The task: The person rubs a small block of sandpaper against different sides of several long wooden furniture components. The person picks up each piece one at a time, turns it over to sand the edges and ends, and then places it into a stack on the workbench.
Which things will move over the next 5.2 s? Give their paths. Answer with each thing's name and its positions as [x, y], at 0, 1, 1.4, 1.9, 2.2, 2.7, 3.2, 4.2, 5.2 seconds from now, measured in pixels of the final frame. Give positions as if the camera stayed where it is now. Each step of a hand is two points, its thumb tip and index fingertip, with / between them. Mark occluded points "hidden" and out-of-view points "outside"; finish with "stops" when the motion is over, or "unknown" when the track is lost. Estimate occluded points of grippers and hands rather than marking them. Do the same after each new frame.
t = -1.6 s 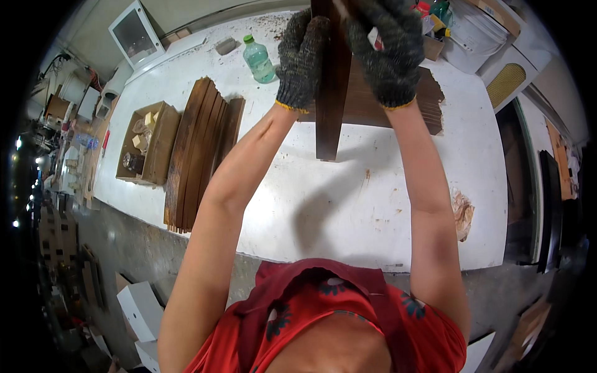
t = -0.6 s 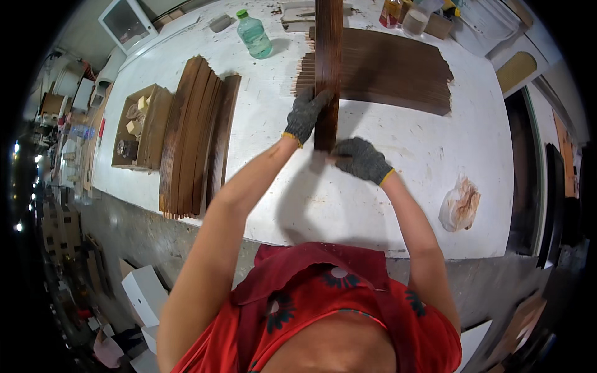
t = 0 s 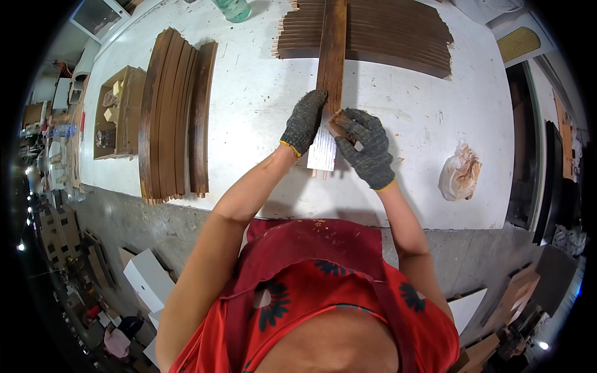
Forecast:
small sandpaper block: [341, 127] [352, 176] [327, 164] [359, 171] [334, 164] [371, 159] [342, 159] [363, 170] [445, 80]
dark wooden slat with dowels: [330, 75] [323, 80] [330, 82] [335, 86] [335, 84] [331, 83] [313, 84] [238, 85] [197, 103]
left hand: [317, 106]/[323, 94] [308, 92]/[318, 95] [321, 95]/[335, 96] [332, 96]/[338, 94] [329, 95]/[340, 96] [322, 87]/[342, 90] [318, 91]/[334, 93] [251, 136]/[236, 116] [201, 151]/[188, 140]
right hand: [343, 137]/[345, 118] [360, 183]/[353, 163] [333, 183]/[325, 167] [355, 186]/[345, 171] [340, 182]/[329, 169] [368, 173]/[380, 152] [342, 177]/[338, 165] [364, 181]/[366, 168] [453, 87]/[450, 79]

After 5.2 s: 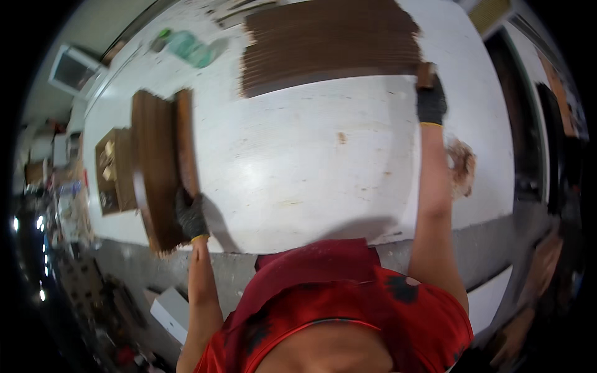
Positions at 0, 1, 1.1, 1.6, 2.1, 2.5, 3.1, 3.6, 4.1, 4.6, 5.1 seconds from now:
small sandpaper block: [425, 76] [438, 152] [458, 159] [157, 142] outside [130, 265] outside [118, 228] [93, 125] hidden [232, 123]
dark wooden slat with dowels: [187, 149] [178, 171] stops
dark wooden slat with dowels: [331, 75] [317, 85] [325, 82] [249, 42] [217, 59] [216, 31] [240, 36] [232, 16] [226, 20] [212, 76] [184, 70]
left hand: [199, 195]/[185, 185] [387, 99]/[399, 72] [393, 108]/[394, 60] [276, 82]/[234, 23] [239, 102]/[221, 59] [189, 80]/[191, 24] [247, 86]/[227, 42] [240, 83]/[220, 43] [225, 76]/[212, 33] [136, 63]/[151, 24] [100, 57]/[130, 35]
right hand: [435, 81]/[431, 72] [414, 130]/[417, 100] [435, 145]/[444, 113] [216, 170]/[138, 145] unknown

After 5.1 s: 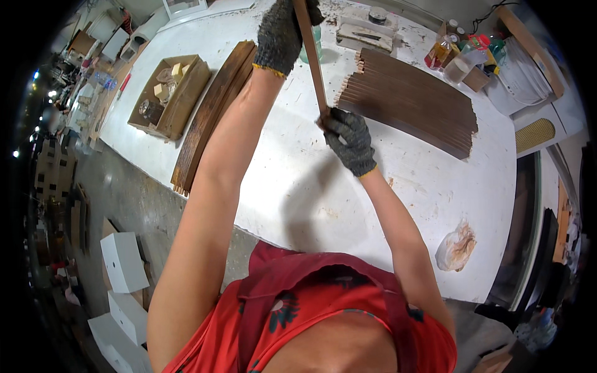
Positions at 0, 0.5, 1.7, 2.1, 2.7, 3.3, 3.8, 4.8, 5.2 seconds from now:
small sandpaper block: [324, 122] [367, 127] [340, 144] [338, 169] [375, 201] [366, 212] [366, 211] [359, 196] [373, 199]
dark wooden slat with dowels: [312, 56] [329, 56] [327, 67] [351, 76] [366, 143] [374, 147] [375, 149] [366, 141] [365, 142]
left hand: outside outside outside [348, 111]/[346, 107] [360, 144]/[367, 147] [373, 153]/[373, 153] [373, 154]/[374, 151] [367, 137]/[375, 147] [365, 138]/[376, 142]
right hand: [329, 131]/[325, 121] [369, 129]/[369, 118] [342, 151]/[339, 146] [338, 174]/[338, 167] [372, 213]/[376, 198] [366, 228]/[362, 215] [368, 226]/[363, 216] [353, 214]/[360, 201] [364, 217]/[378, 202]

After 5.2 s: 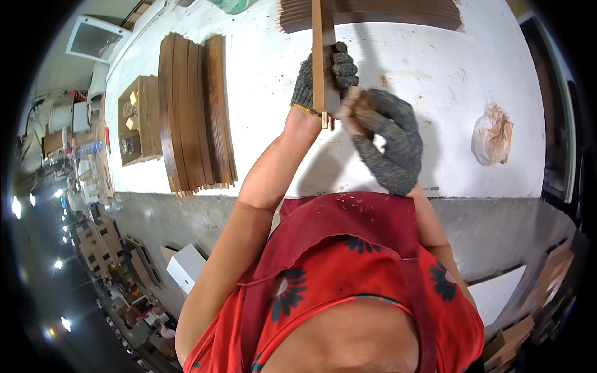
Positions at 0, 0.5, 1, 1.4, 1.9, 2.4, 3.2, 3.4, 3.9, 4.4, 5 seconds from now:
small sandpaper block: [354, 110] [372, 127] [352, 116] [352, 97] [345, 91] [329, 59] [376, 73] [376, 73] [446, 45] [469, 41] [467, 40]
dark wooden slat with dowels: [323, 51] [316, 52] [333, 53] [330, 54] [328, 56] [303, 88] [213, 111] [211, 105] [216, 101] [210, 95] [210, 95]
dark wooden slat with dowels: [373, 20] [373, 20] [373, 20] [373, 20] [373, 20] [373, 20] [373, 20] [373, 20] [373, 20] [372, 21] [360, 0]
left hand: [320, 48]/[335, 46] [317, 41]/[335, 45] [325, 66]/[335, 63] [325, 69]/[334, 65] [321, 70]/[328, 68] [290, 141]/[290, 130] [218, 152]/[216, 142] [214, 148]/[206, 140] [227, 150]/[207, 128] [262, 126]/[241, 103] [367, 15]/outside
right hand: [355, 134]/[358, 111] [374, 141]/[374, 125] [364, 134]/[356, 113] [359, 114]/[355, 96] [352, 106]/[349, 88] [324, 64]/[329, 55] [378, 74]/[375, 62] [382, 75]/[378, 62] [458, 51]/[453, 42] [482, 49]/[473, 38] [477, 60]/[471, 27]

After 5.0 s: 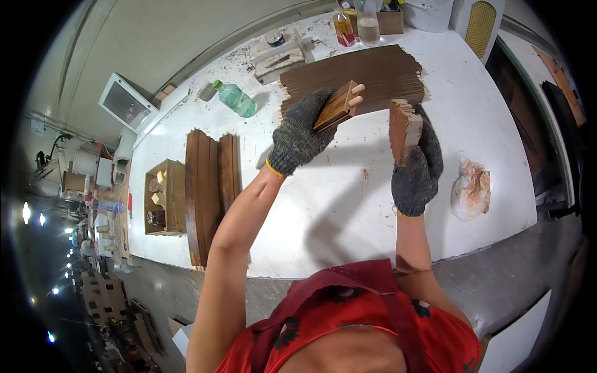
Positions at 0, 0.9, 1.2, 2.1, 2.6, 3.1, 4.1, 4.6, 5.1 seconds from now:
small sandpaper block: [404, 129] [335, 133] [286, 202] [310, 151] [333, 127] [336, 163] [292, 162] [292, 96] [249, 66]
dark wooden slat with dowels: [334, 110] [308, 140] [299, 124] [305, 127] [308, 126] [300, 112] [235, 107] [267, 103] [285, 105]
left hand: [336, 127]/[330, 92] [309, 161]/[304, 123] [305, 153]/[289, 112] [310, 151]/[297, 112] [309, 147]/[293, 108] [307, 142]/[289, 100] [165, 102]/[181, 78] [207, 79]/[213, 69] [221, 60]/[228, 47]
right hand: [411, 144]/[408, 114] [334, 150]/[343, 113] [296, 227]/[292, 207] [300, 183]/[313, 151] [330, 144]/[344, 112] [327, 187]/[338, 162] [298, 167]/[285, 163] [297, 109]/[293, 87] [259, 86]/[242, 73]

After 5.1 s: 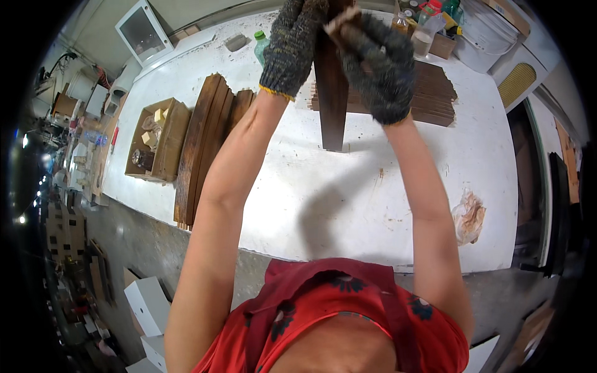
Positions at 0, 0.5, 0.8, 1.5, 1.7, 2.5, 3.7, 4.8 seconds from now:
small sandpaper block: [342, 25] [337, 148] [339, 155] [382, 190] [364, 180] [343, 194] [333, 231] [380, 218]
dark wooden slat with dowels: [331, 79] [323, 75] [331, 78] [340, 125] [340, 131] [349, 129] [338, 138] [230, 155]
left hand: [308, 6]/outside outside [323, 38]/[313, 34] [331, 141]/[342, 146] [332, 142]/[343, 145] [348, 150]/[346, 143] [328, 145]/[337, 149] [232, 188]/[214, 176]
right hand: [339, 49]/[336, 28] [343, 158]/[335, 149] [341, 159]/[339, 155] [388, 193]/[384, 179] [364, 192]/[366, 178] [350, 208]/[339, 198] [339, 240]/[332, 229] [384, 224]/[381, 211]

